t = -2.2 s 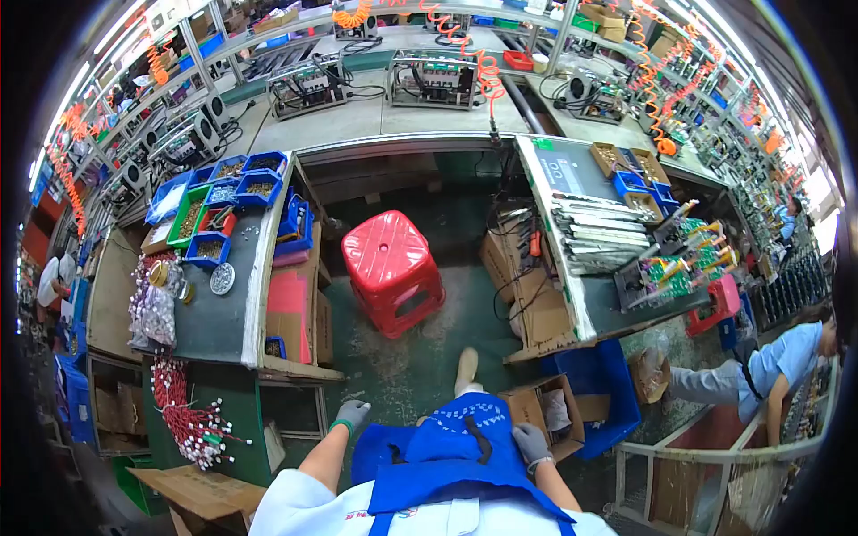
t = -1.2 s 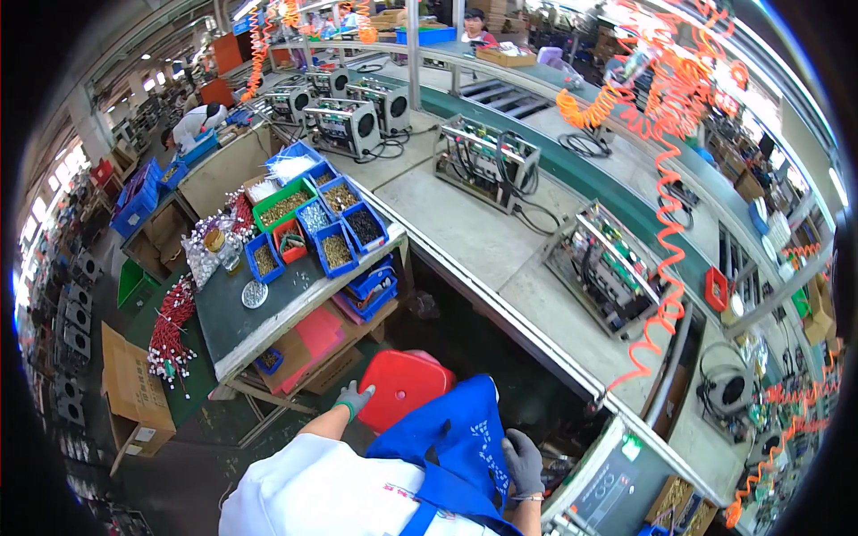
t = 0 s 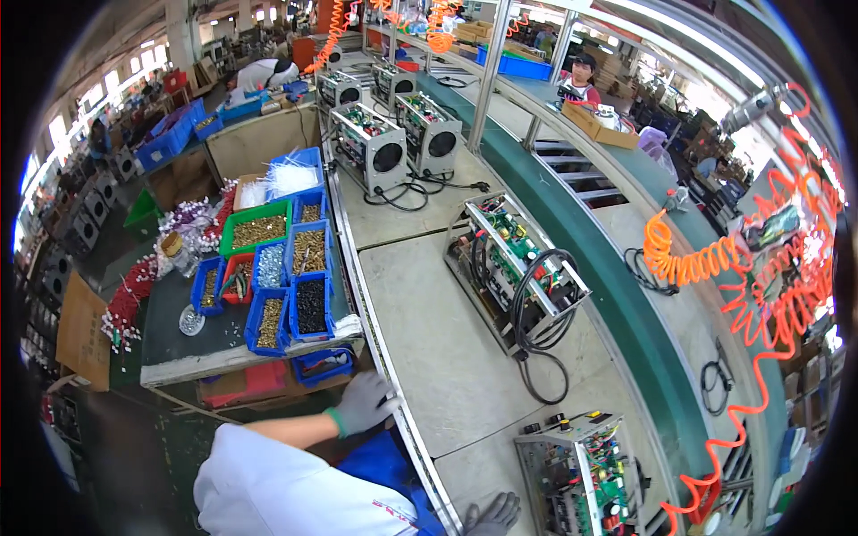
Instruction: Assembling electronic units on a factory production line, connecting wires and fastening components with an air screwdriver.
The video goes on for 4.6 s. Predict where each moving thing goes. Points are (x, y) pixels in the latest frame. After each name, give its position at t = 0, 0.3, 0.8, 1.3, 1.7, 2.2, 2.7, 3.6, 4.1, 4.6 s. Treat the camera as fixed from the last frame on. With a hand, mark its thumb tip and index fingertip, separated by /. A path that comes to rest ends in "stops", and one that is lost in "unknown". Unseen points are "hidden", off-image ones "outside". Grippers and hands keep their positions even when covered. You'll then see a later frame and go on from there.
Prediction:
open electronic unit with top rails: (582, 480) (582, 480) (582, 480) (582, 480) (559, 459) (445, 276) (442, 265) stops
coiled black power cord: hidden hidden hidden hidden hidden (551, 475) (551, 475) (505, 197) (519, 234) (519, 234)
grey pallet board: (496, 476) (496, 476) (496, 476) (496, 476) (496, 476) (496, 476) (496, 476) (496, 476) (569, 496) (571, 481)
left hand: (400, 401)/(393, 390) (436, 326)/(416, 297) (428, 310)/(408, 283) (491, 391)/(495, 348) (496, 421)/(496, 411) (387, 218)/(390, 211) (467, 460)/(505, 453) (518, 165)/(521, 157) (550, 501)/(573, 494) (559, 519)/(588, 503)
right hand: (476, 504)/(507, 492) (476, 500)/(508, 487) (462, 488)/(494, 478) outside (535, 529)/(548, 521) (433, 370)/(466, 363) (462, 509)/(476, 505) (449, 531)/(465, 527) outside unknown

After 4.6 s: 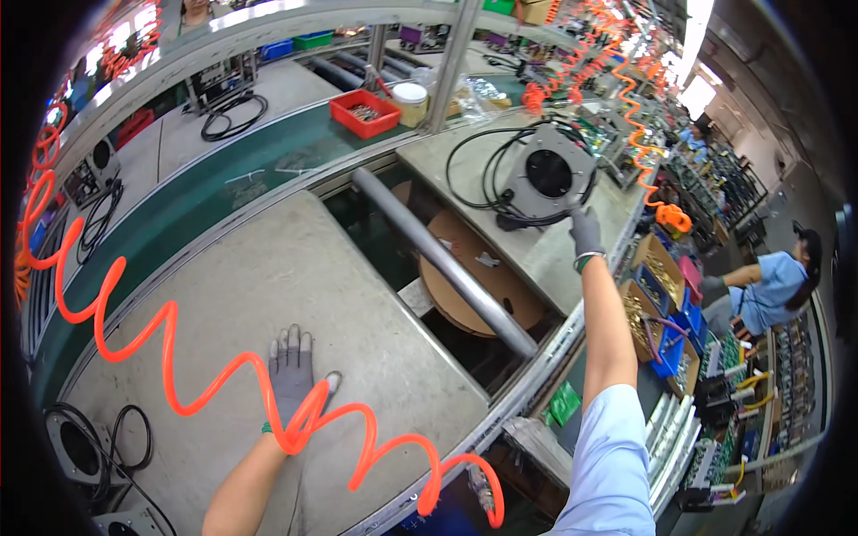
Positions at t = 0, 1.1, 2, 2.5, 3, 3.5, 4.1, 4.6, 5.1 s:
open electronic unit with green circuit board and loose wires: (552, 172) (498, 199) (240, 402) (237, 431) (255, 418) (239, 507) (251, 499) (210, 503) (208, 524)
coiled black power cord: (493, 174) (493, 174) (493, 174) (493, 174) (493, 174) (129, 488) (114, 368) stops
grey pallet board: (282, 355) (277, 380) hidden hidden hidden hidden hidden hidden hidden
orange coiled air hose: (235, 382) (235, 382) (235, 382) (167, 367) (196, 358) (152, 403) stops
left hand: (331, 377)/(302, 336) (331, 468)/(299, 420) (323, 507)/(305, 497) (235, 436)/(223, 432) (235, 489)/(219, 478) unknown
right hand: (567, 198)/(581, 208) (507, 220)/(513, 213) (172, 439)/(195, 437) outside (357, 478)/(337, 391) (333, 489)/(313, 460) (386, 521)/(364, 444) (337, 459)/(326, 412) outside/(287, 521)

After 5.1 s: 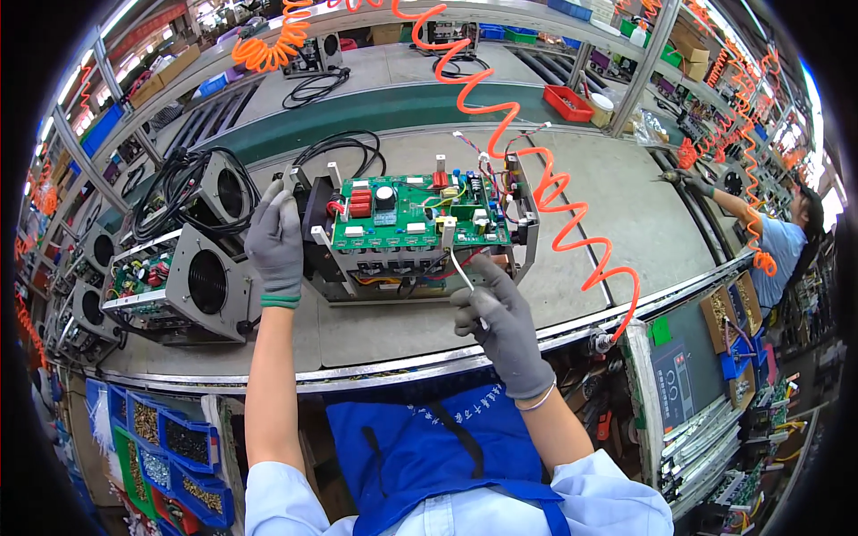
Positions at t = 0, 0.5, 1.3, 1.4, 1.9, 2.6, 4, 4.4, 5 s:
left hand: (285, 202)/(283, 190) (288, 206)/(284, 193) (290, 208)/(287, 196) (287, 210)/(284, 198) (280, 222)/(273, 202) (462, 167)/(458, 157) (503, 166)/(492, 167) (506, 160)/(490, 160) (498, 173)/(492, 154)
right hand: (483, 290)/(468, 272) (543, 244)/(546, 237) (511, 197)/(511, 193) (491, 179)/(491, 175) (520, 177)/(531, 146) (482, 231)/(523, 180) (509, 236)/(516, 208) (503, 239)/(512, 224) (517, 185)/(512, 171)

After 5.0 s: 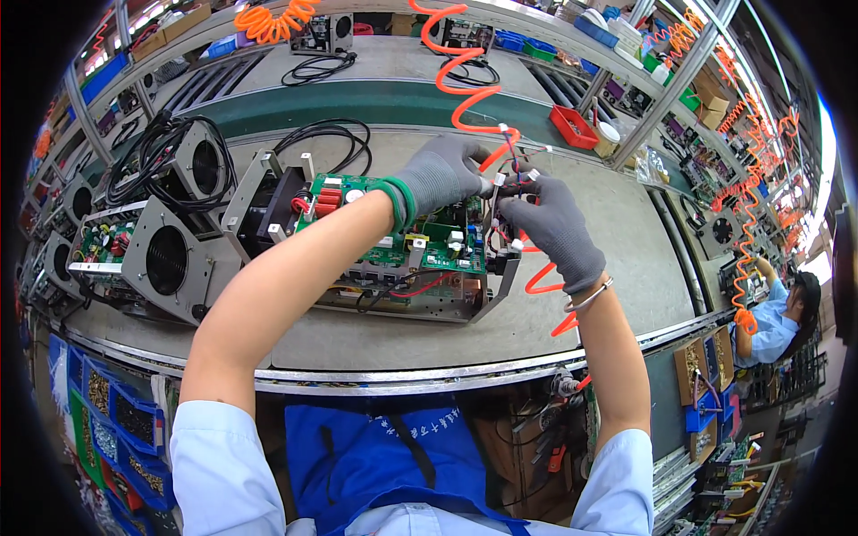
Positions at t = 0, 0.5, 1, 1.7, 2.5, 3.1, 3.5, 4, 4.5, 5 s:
left hand: (487, 192)/(484, 169) (483, 191)/(483, 159) (475, 191)/(473, 152) (482, 191)/(482, 161) (491, 195)/(493, 168) (492, 200)/(489, 185) (487, 191)/(487, 176) (489, 194)/(487, 181) (487, 191)/(489, 180) (483, 211)/(486, 196)
right hand: (505, 209)/(502, 192) (498, 198)/(495, 188) (486, 180)/(486, 184) (513, 219)/(516, 186) (513, 215)/(513, 225) (518, 176)/(520, 176) (503, 233)/(510, 218) (500, 247)/(494, 225) (506, 221)/(504, 204) (487, 174)/(485, 175)

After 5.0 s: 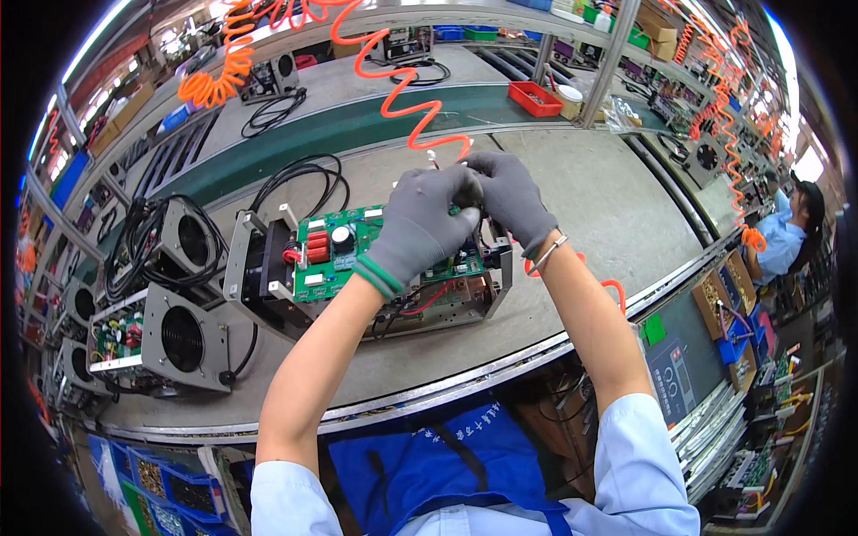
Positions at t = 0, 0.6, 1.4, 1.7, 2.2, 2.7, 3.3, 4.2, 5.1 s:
open electronic unit with green circuit board and loose wires: (369, 268) (369, 268) (369, 268) (369, 268) (369, 268) (369, 268) (392, 258) (387, 257) (378, 256)
left hand: (468, 211)/(467, 196) (466, 206)/(455, 196) (462, 206)/(454, 190) (467, 204)/(462, 194) (457, 196)/(457, 183) (371, 179)/(345, 132) (270, 290)/(266, 273) (296, 292)/(296, 285) (257, 362)/(233, 344)
right hand: (463, 173)/(462, 173) (468, 164)/(466, 161) (460, 187)/(449, 161) (452, 181)/(444, 159) (472, 214)/(473, 195) (490, 196)/(486, 184) (511, 181)/(510, 179) (517, 174)/(520, 156) (570, 258)/(605, 223)

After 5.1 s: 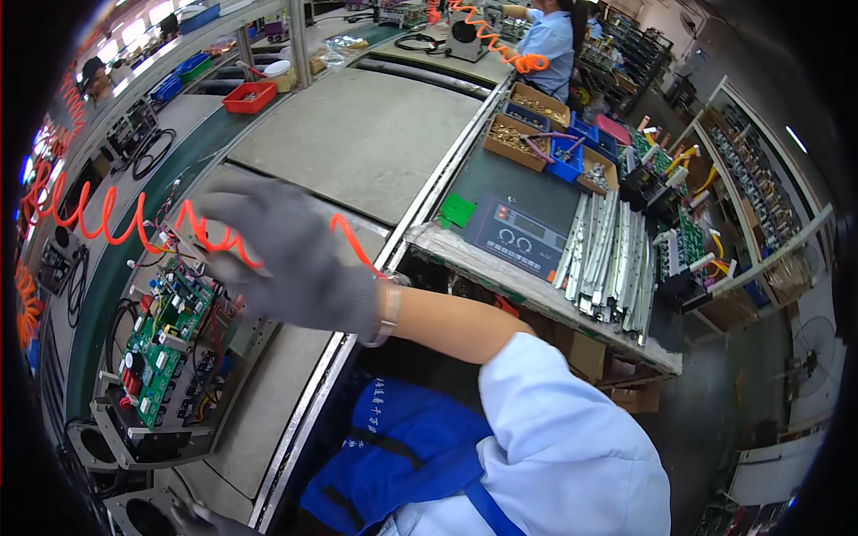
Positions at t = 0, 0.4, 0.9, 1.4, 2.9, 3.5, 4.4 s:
perforated silver metal rail: hidden hidden hidden hidden (225, 444) (139, 431) (143, 376)
left hand: (192, 506)/(170, 507) (301, 463)/(285, 447) (322, 444)/(312, 425) (304, 434)/(294, 415) (291, 462)/(275, 452) (175, 453)/(175, 420) (156, 379)/(137, 359)
right hand: (219, 260)/(208, 207) (600, 231)/(603, 231) (590, 252)/(599, 247) (607, 226)/(595, 230) (276, 401)/(258, 391) (270, 469)/(244, 451) (283, 384)/(272, 367)

